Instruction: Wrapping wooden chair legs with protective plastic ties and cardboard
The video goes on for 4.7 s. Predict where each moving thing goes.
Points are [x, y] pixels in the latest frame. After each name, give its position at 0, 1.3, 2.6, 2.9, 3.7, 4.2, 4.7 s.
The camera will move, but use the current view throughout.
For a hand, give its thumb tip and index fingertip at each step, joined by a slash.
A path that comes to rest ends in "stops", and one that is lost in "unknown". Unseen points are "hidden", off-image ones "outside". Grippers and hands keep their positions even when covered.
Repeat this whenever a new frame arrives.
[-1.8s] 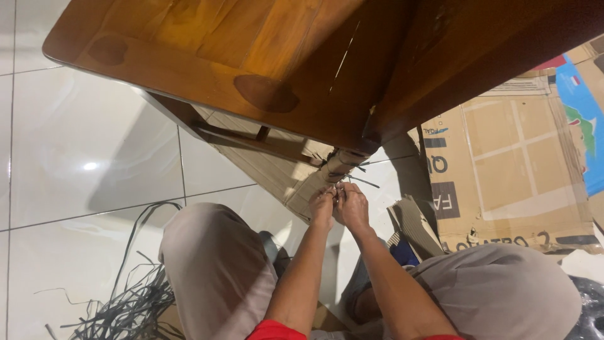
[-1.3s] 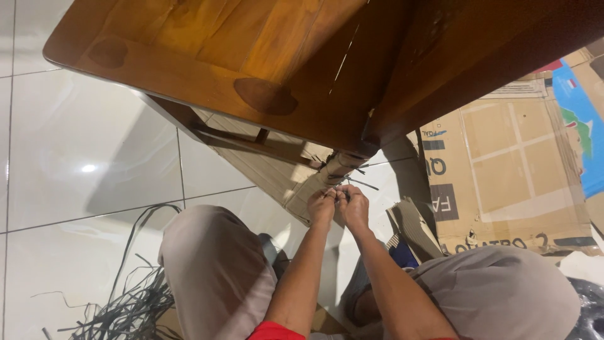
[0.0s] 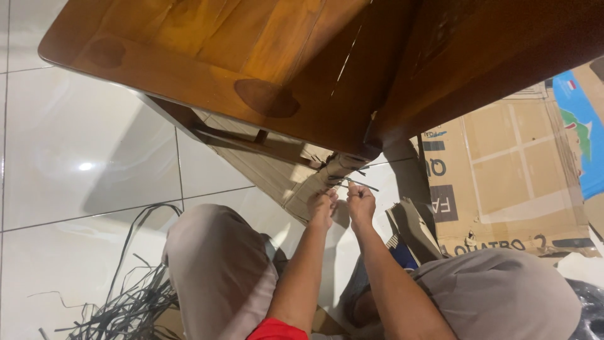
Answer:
black plastic tie strip: [347, 188] [338, 191] [310, 225] [288, 225] [206, 255] [215, 261] [241, 257]
left hand: [331, 191]/[334, 193] [337, 181]/[337, 186] [301, 215]/[302, 213] [282, 222]/[282, 220] [199, 259]/[208, 258] [175, 263]/[174, 259] [187, 252]/[175, 242]
right hand: [352, 183]/[351, 192] [342, 189]/[340, 198] [311, 226]/[311, 224] [289, 232]/[288, 231] [205, 260]/[207, 258] [209, 263]/[215, 262] [240, 258]/[245, 257]

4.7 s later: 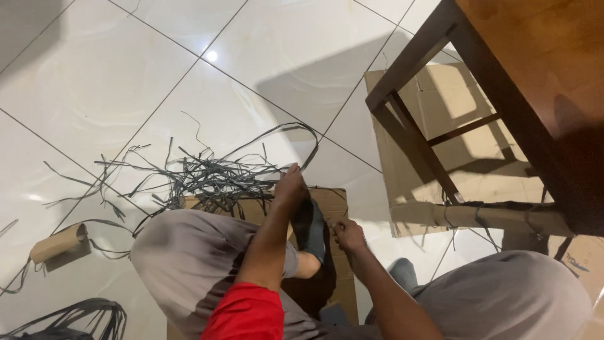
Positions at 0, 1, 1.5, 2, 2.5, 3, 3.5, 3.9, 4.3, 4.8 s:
brown wooden chair: [524, 104] [524, 104] [524, 104] [524, 104] [524, 104] [524, 104] [524, 104] [524, 104] [532, 87] [556, 98]
black plastic tie strip: [333, 226] [347, 222] [341, 225] [348, 224] [373, 195] [392, 232] [434, 237] [506, 273] outside hidden
left hand: [305, 187]/[299, 172] [315, 181]/[317, 158] [299, 194]/[286, 177] [312, 173]/[315, 156] [361, 218]/[370, 214] [384, 255]/[381, 255] [405, 233]/[410, 232] [446, 162]/[453, 155] [423, 49]/[404, 46] [452, 41]/[448, 11]
right hand: [335, 226]/[334, 228] [343, 228]/[341, 231] [343, 230]/[340, 233] [347, 229]/[345, 230] [373, 203]/[366, 207] [398, 218]/[396, 220] [446, 231]/[444, 235] [554, 274]/[534, 258] outside outside

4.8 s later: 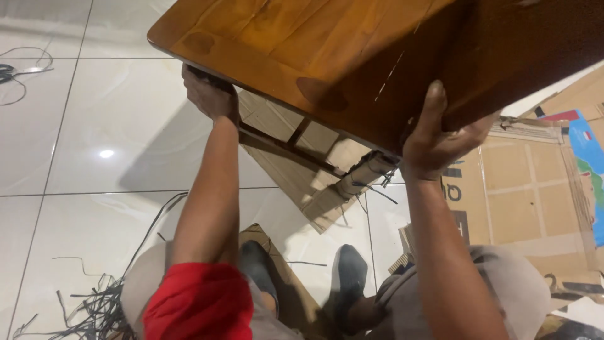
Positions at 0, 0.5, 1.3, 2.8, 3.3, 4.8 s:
brown wooden chair: [335, 61] [343, 60] [353, 68] [339, 82] stops
rolled corrugated cardboard strip: [408, 241] [408, 241] [408, 241] [406, 206] [344, 202] [357, 205]
left hand: [218, 74]/[193, 58] [226, 88]/[208, 59] [251, 126]/[230, 106] [395, 223]/[390, 215] [327, 198]/[325, 194] [370, 201]/[347, 197]
right hand: [439, 91]/[483, 69] [449, 59]/[480, 35] [493, 52]/[488, 47] [413, 209]/[418, 206] [354, 206]/[360, 191] [368, 221]/[373, 219]

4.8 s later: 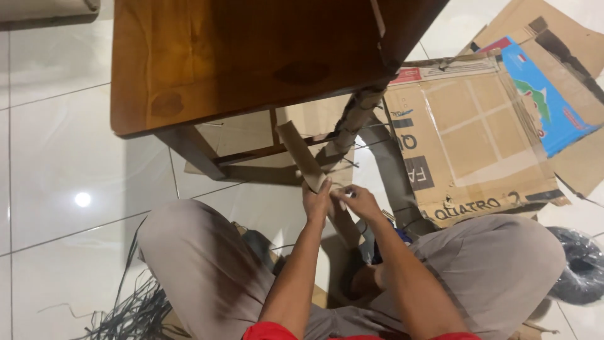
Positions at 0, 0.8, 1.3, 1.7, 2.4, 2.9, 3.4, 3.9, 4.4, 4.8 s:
black plastic tie strip: [349, 195] [432, 191] [433, 187] [416, 191] [444, 193] [432, 194] [419, 194] [425, 196] [433, 199] [399, 186]
rolled corrugated cardboard strip: [319, 183] [331, 173] [347, 182] [352, 180] [357, 182] [363, 179] [359, 190] [383, 173] [386, 164] [397, 179]
rolled corrugated cardboard strip: hidden hidden hidden hidden [430, 189] [409, 184] [412, 177] [414, 168] [474, 130] [429, 148]
flattened cardboard box with QUATRO lettering: [469, 137] [508, 140] [499, 131] stops
plain creased cardboard sheet: hidden [441, 144] [437, 160] [421, 141] stops
left hand: [333, 176]/[312, 177] [330, 167]/[318, 166] [349, 176]/[338, 178] [361, 180]/[346, 181] [371, 193]/[354, 188] [382, 204]/[363, 192] [380, 216]/[364, 207] [406, 243]/[401, 237] [395, 189]/[387, 190] [348, 159]/[362, 166]
right hand: [337, 196]/[342, 192] [472, 171]/[488, 171] [421, 190]/[436, 188] [409, 204]/[417, 205] [438, 198]/[448, 194] [401, 206]/[411, 208] [406, 204]/[415, 205] [448, 199]/[443, 203] [412, 211]/[417, 191] [377, 195]/[388, 204]

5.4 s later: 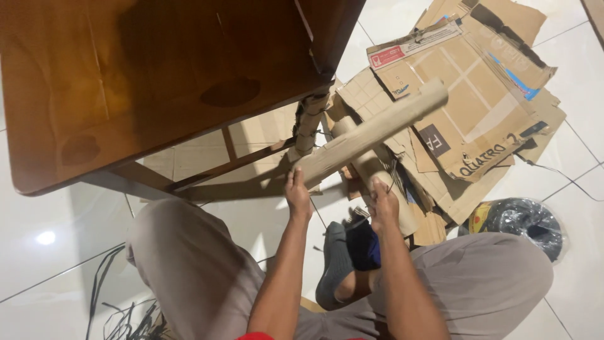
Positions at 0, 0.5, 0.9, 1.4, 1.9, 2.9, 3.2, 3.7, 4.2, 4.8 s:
black plastic tie strip: [389, 179] [330, 180] [264, 235] [239, 186] [277, 192] [275, 197] [274, 198] [283, 195] [287, 188] [303, 187]
rolled corrugated cardboard strip: [368, 135] [322, 151] [259, 175] [221, 203] [240, 185] [238, 195] [236, 197] [237, 195] [240, 192] [240, 201]
left hand: [300, 163]/[295, 166] [235, 186]/[244, 193] [234, 221]/[231, 220] [210, 206]/[219, 196] [205, 191]/[219, 198] [231, 198]/[232, 200] [230, 202]/[229, 205] [228, 198]/[231, 199] [235, 195]/[239, 197] [237, 208]/[236, 213]
right hand: [377, 181]/[376, 183] [335, 161]/[337, 171] [241, 212]/[248, 211] [259, 202]/[270, 198] [254, 178]/[255, 169] [258, 202]/[262, 196] [265, 201]/[277, 199] [274, 197]/[281, 195] [281, 195]/[286, 188] [291, 181]/[299, 182]

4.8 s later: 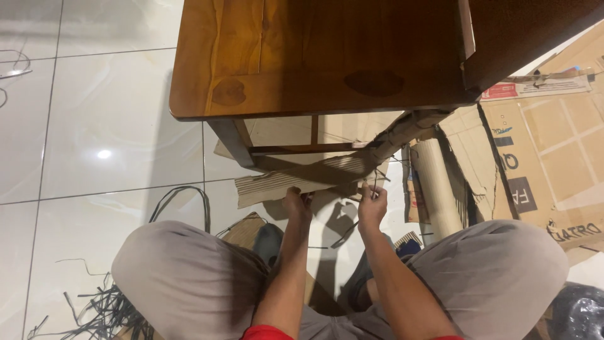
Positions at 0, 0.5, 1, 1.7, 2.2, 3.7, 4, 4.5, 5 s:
black plastic tie strip: [373, 194] [369, 195] [367, 194] [369, 200] [367, 204] [348, 193] [350, 196] [357, 195] [418, 201]
rolled corrugated cardboard strip: [304, 182] [302, 183] [300, 185] [308, 173] [310, 175] [166, 139] [221, 136] [214, 140] [221, 137]
left hand: [297, 188]/[291, 191] [296, 181]/[287, 192] [290, 188]/[283, 197] [299, 176]/[297, 179] [300, 177]/[299, 181] [180, 148]/[162, 144] [235, 146]/[210, 127] [249, 150]/[204, 143] [305, 180]/[282, 173]
right hand: [364, 183]/[370, 187] [359, 185]/[361, 196] [356, 186]/[359, 196] [369, 178]/[372, 183] [371, 186]/[372, 190] [341, 185]/[340, 192] [342, 189]/[341, 193] [347, 189]/[348, 193] [416, 197]/[415, 198]

